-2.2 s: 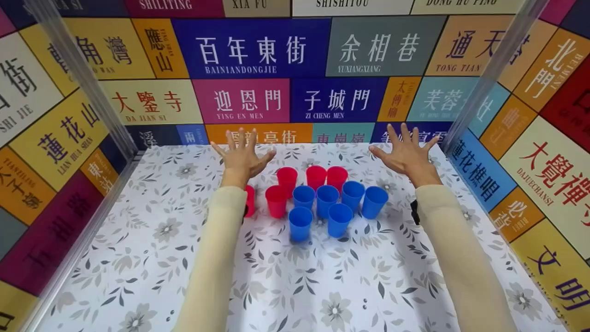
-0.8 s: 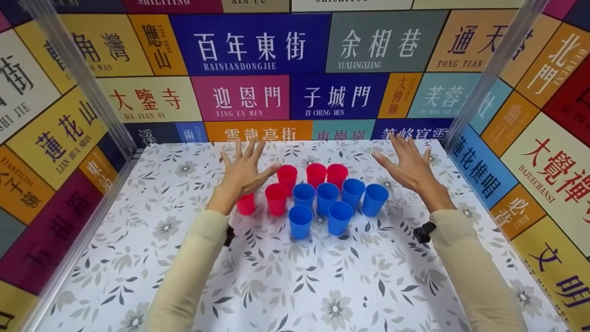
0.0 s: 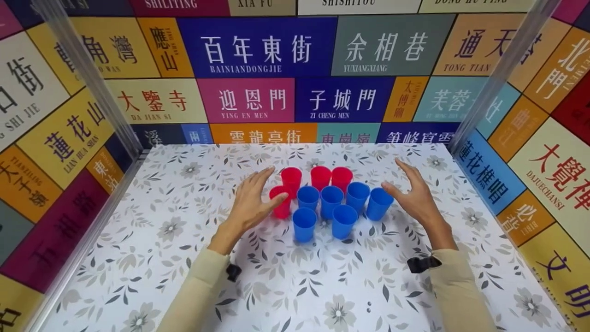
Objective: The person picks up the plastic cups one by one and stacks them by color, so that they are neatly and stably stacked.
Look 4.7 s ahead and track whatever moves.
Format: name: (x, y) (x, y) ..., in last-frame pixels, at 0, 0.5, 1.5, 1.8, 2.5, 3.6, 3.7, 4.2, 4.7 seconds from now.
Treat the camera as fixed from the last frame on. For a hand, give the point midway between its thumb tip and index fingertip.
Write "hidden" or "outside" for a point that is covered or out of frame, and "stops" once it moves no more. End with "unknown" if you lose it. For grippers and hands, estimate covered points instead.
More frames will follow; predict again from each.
blue plastic cup: (304, 225) (304, 225) (303, 224) (304, 224) (304, 224) (327, 201) (333, 198) (354, 187) (373, 175)
left hand: (287, 177) (296, 194) (309, 209) (310, 210) (311, 212) (335, 190) (341, 188) (363, 176) (381, 162)
right hand: (395, 167) (394, 181) (386, 189) stops

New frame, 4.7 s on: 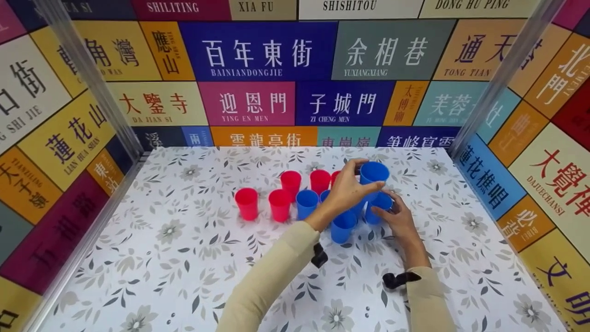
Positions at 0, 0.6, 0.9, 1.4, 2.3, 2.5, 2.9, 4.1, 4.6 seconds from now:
blue plastic cup: (372, 179) (385, 179) (385, 182) (383, 190) (381, 203) stops
left hand: (380, 167) (393, 166) (392, 169) (391, 178) (381, 174) (381, 175) (374, 181) (349, 203) (344, 210)

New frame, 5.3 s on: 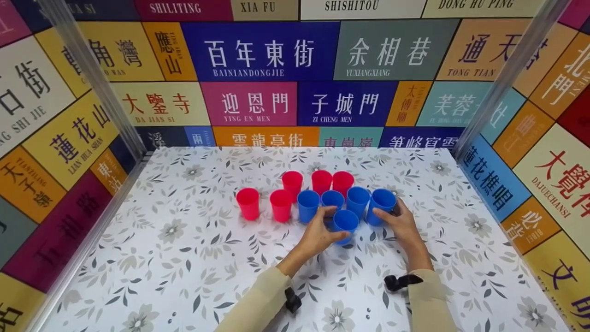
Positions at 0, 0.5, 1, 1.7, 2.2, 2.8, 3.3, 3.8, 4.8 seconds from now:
blue plastic cup: (345, 226) (346, 228) (348, 226) (360, 208) (367, 197) (378, 184) (386, 179) (387, 181) (383, 201)
left hand: (349, 215) (352, 216) (355, 215) (365, 197) (373, 184) (385, 172) (393, 166) (393, 169) (385, 173)

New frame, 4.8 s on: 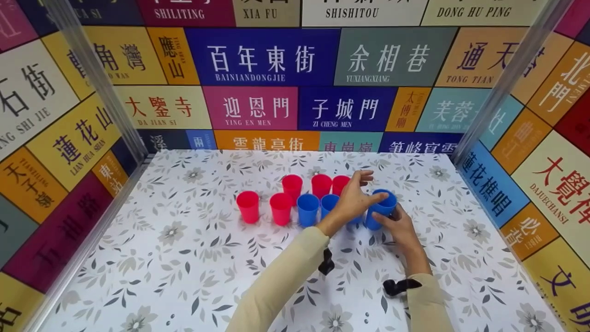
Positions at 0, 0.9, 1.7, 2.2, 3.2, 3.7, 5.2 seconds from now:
left hand: (384, 177) (364, 186) (343, 196) (330, 198) (313, 202) stops

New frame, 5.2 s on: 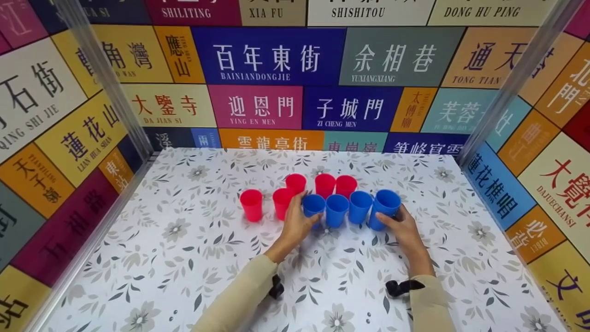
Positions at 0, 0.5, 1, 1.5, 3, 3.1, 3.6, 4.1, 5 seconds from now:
blue plastic cup: (313, 209) (319, 206) (327, 200) (341, 195) (391, 178) (393, 179) (394, 186) (387, 202) (387, 202)
left hand: (319, 198) (326, 194) (337, 188) (350, 184) (401, 167) (403, 167) (403, 172) (388, 170) (354, 179)

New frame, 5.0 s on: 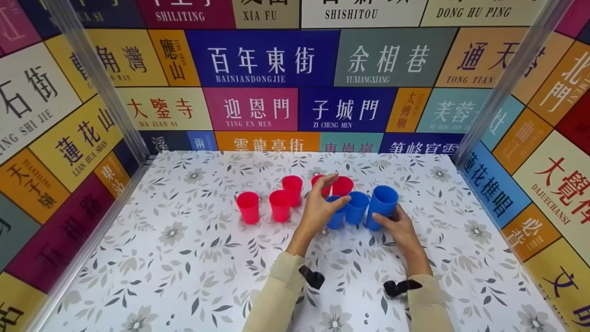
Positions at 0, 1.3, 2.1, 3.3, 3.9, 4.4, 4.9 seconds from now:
blue plastic cup: (336, 213) (336, 211) (336, 211) (337, 202) (361, 184) (376, 180) (390, 180)
left hand: (349, 180) (341, 199) (341, 199) (344, 186) (367, 171) (385, 166) (398, 166)

